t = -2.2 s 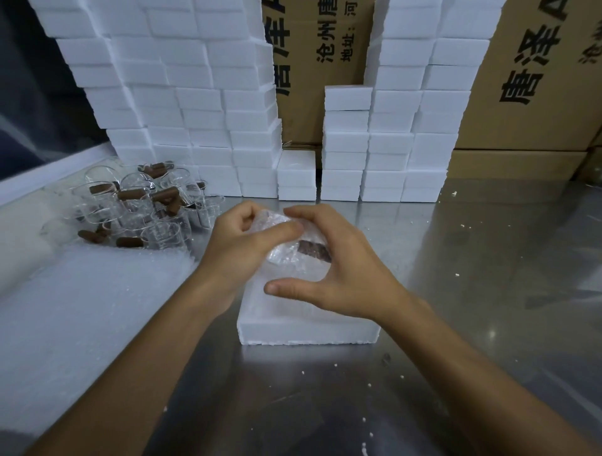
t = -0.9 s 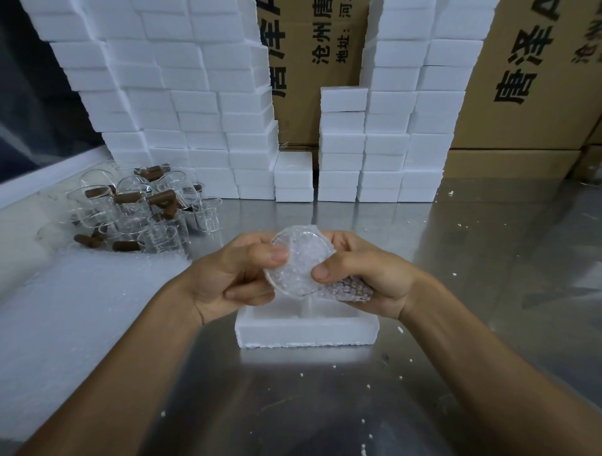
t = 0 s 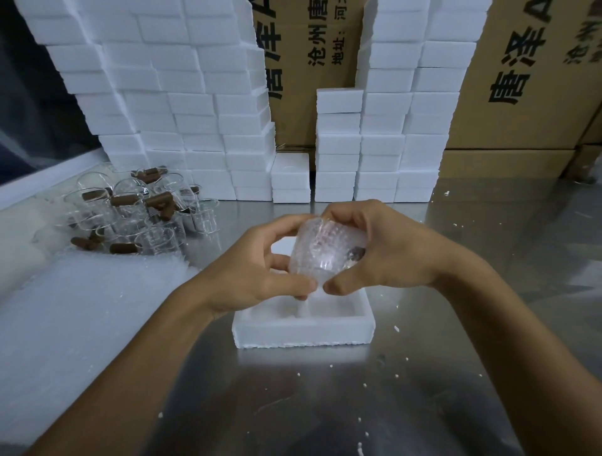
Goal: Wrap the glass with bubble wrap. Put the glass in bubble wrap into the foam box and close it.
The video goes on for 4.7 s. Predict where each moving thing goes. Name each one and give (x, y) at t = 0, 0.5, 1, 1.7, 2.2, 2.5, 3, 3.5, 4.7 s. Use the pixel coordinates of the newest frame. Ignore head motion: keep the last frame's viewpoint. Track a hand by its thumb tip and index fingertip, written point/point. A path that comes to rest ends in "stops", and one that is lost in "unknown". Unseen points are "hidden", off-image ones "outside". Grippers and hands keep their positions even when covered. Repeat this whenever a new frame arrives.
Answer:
bubble-wrapped glass cup with wooden handle: (323, 250) (288, 255) (286, 278) (286, 283) (291, 278) (290, 277) (292, 280) (292, 280) hidden
white foam box lid: (283, 246) (283, 246) (283, 246) (283, 246) (283, 246) (283, 246) (283, 246) (299, 215) (309, 267)
left hand: (317, 286)/(324, 223) (297, 283)/(259, 258) (290, 313)/(263, 293) (290, 309)/(280, 263) (305, 296)/(282, 250) (306, 310)/(283, 251) (299, 267)/(274, 230) (249, 201)/(240, 202) (261, 231)/(257, 240)
right hand: (325, 291)/(314, 245) (305, 255)/(304, 220) (299, 264)/(301, 252) (314, 288)/(314, 279) (321, 280)/(322, 275) (325, 279)/(324, 266) (327, 255)/(333, 243) (349, 203)/(354, 197) (341, 225)/(360, 250)

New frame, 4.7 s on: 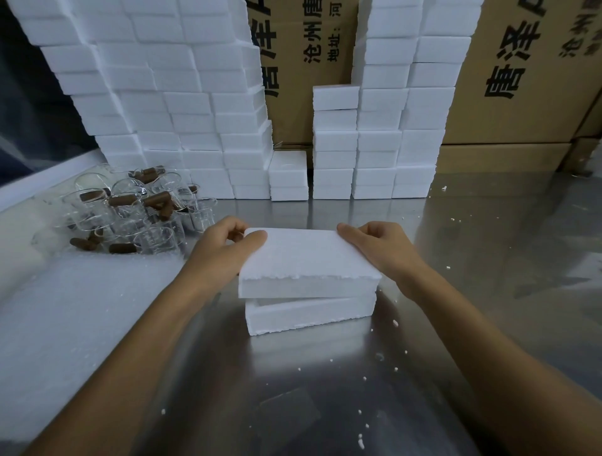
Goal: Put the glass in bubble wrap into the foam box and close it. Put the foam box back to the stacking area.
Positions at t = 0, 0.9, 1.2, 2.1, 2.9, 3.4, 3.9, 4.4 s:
white foam box base: (309, 312) (302, 316) (302, 317) (298, 317) (301, 282) (285, 283) (287, 291) (300, 218)
white foam box lid: (307, 261) (301, 269) (300, 270) (298, 272) (312, 242) (288, 244) (294, 247) (312, 181)
left hand: (260, 229)/(256, 237) (265, 313)/(275, 242) (258, 314)/(272, 240) (257, 314)/(272, 244) (276, 257)/(251, 226) (286, 241)/(249, 236) (280, 233)/(267, 224) (275, 254)/(268, 246)
right hand: (339, 221)/(358, 246) (336, 230)/(339, 246) (335, 229)/(338, 247) (328, 307)/(332, 240) (338, 292)/(353, 227) (306, 317)/(322, 238) (321, 305)/(313, 246) (325, 248)/(336, 186)

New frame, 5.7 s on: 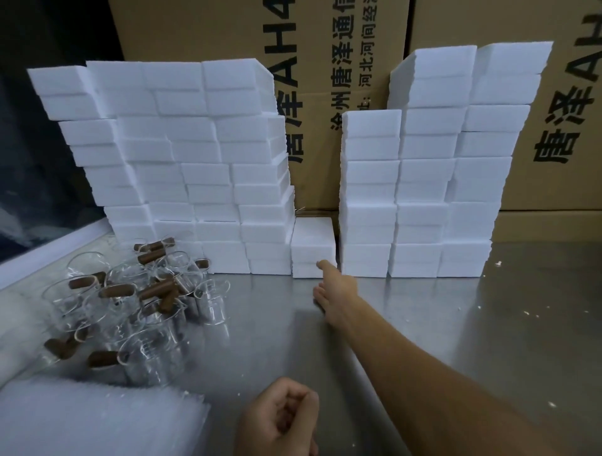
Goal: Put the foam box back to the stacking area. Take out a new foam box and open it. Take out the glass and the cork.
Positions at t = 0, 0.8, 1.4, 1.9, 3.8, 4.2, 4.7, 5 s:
white foam box base: (311, 269) (311, 277) (338, 419) outside outside stops
white foam box lid: (313, 241) (317, 247) (346, 369) (366, 408) (349, 412) stops
glass cup with wooden handle: hidden hidden hidden hidden hidden hidden (286, 356) (411, 367)
left hand: (314, 398)/(318, 417) (308, 394)/(313, 415) (280, 391)/(249, 357) (304, 414)/(295, 398) (310, 406)/(299, 408) (280, 422)/(275, 402) (331, 424)/(320, 393) (328, 399)/(284, 334)
right hand: (315, 263)/(321, 276) (316, 238)/(310, 270) (411, 343)/(379, 361) (457, 382)/(460, 438) (185, 347)/(164, 323) (180, 367)/(162, 369) (261, 391)/(291, 380) (385, 341)/(410, 364)

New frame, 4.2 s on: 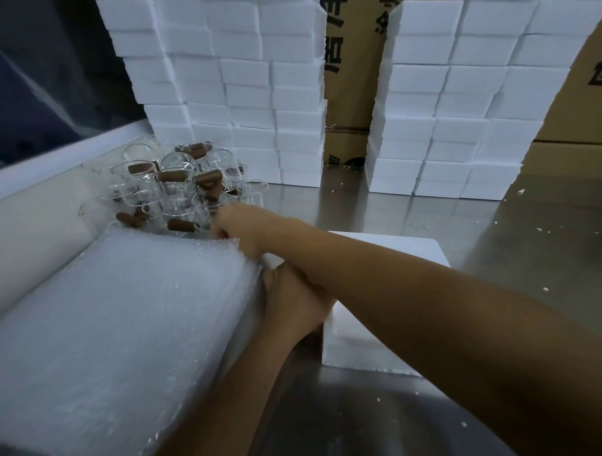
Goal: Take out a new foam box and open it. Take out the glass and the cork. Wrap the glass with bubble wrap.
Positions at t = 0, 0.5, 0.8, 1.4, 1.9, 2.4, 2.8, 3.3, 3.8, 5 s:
glass cup with wooden handle: hidden (341, 209) (447, 219) (445, 211) (427, 212) (455, 205) (451, 205) (450, 207) (458, 204) (426, 175)
clear bubble wrap sheet: (127, 334) (127, 334) (127, 334) (127, 334) (127, 334) (127, 334) (160, 310) (222, 230) (329, 207) (338, 199)
left hand: (315, 285)/(312, 273) (369, 269)/(357, 255) (368, 253)/(330, 209) (472, 234)/(423, 160) (414, 208)/(421, 200) (228, 247)/(197, 246) (213, 264)/(195, 267) (246, 202)/(264, 214) (331, 263)/(333, 274) (335, 249)/(368, 211)
right hand: (232, 241)/(220, 238) (320, 233)/(344, 228) (430, 195)/(446, 219) (441, 165)/(446, 202) (405, 256)/(429, 207) (426, 246)/(451, 193) (425, 245)/(441, 196) (423, 247)/(437, 196) (426, 243)/(444, 194) (470, 140)/(460, 204)

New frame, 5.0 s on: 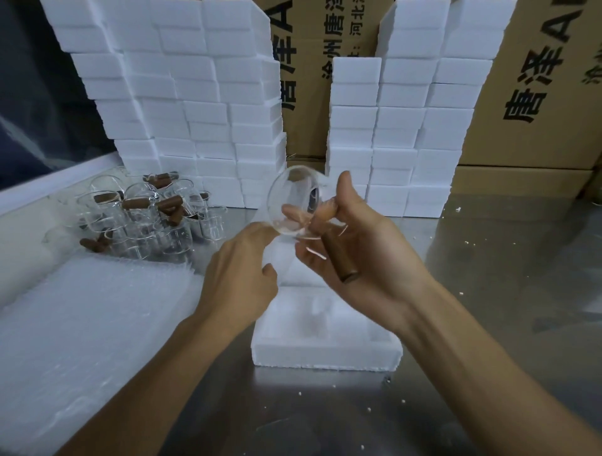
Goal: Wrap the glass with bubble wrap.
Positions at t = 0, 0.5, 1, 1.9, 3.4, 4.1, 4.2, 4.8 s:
glass cup with wooden handle: (303, 203) (319, 226) (330, 219) (317, 214) (301, 209) (331, 255) (328, 252) (333, 259)
clear bubble wrap sheet: (275, 221) (292, 207) (276, 205) (307, 222) (298, 232) (349, 223) (348, 220) (346, 225)
left hand: (268, 264)/(292, 231) (293, 272)/(309, 195) (311, 291)/(351, 211) (288, 212)/(293, 184) (262, 207)/(284, 204) (321, 252)/(332, 245) (312, 241)/(321, 233) (351, 279)/(343, 245)
right hand: (336, 177)/(324, 224) (330, 209)/(305, 206) (331, 213)/(320, 200) (316, 240)/(306, 220) (310, 221)/(308, 219) (365, 189)/(369, 193) (344, 194)/(357, 190) (349, 197)/(349, 201)

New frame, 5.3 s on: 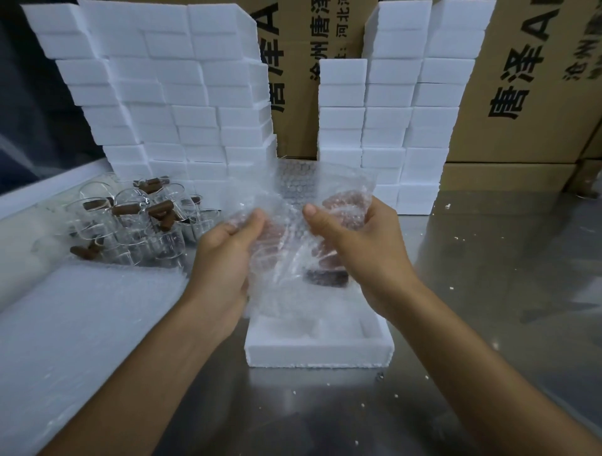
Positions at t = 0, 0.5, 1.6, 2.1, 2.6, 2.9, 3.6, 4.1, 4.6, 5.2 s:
glass cup with wooden handle: (290, 259) (258, 263) (312, 255) (295, 272) (283, 250) (287, 250) (300, 269) (277, 245) (300, 242) (281, 250)
clear bubble wrap sheet: (296, 235) (253, 255) (312, 243) (298, 262) (295, 242) (291, 248) (304, 269) (277, 243) (300, 240) (284, 249)
left hand: (265, 212)/(276, 219) (218, 212)/(239, 217) (332, 276)/(327, 224) (298, 304)/(294, 287) (285, 272)/(290, 228) (284, 281)/(288, 224) (285, 312)/(307, 235) (263, 283)/(268, 221) (272, 232)/(287, 225) (282, 293)/(278, 242)
right hand: (307, 204)/(323, 206) (271, 252)/(271, 250) (352, 200)/(365, 243) (323, 205)/(337, 244) (315, 218)/(310, 207) (313, 229)/(287, 239) (277, 263)/(283, 273) (267, 289)/(278, 226) (300, 268)/(296, 254) (284, 284)/(286, 224)

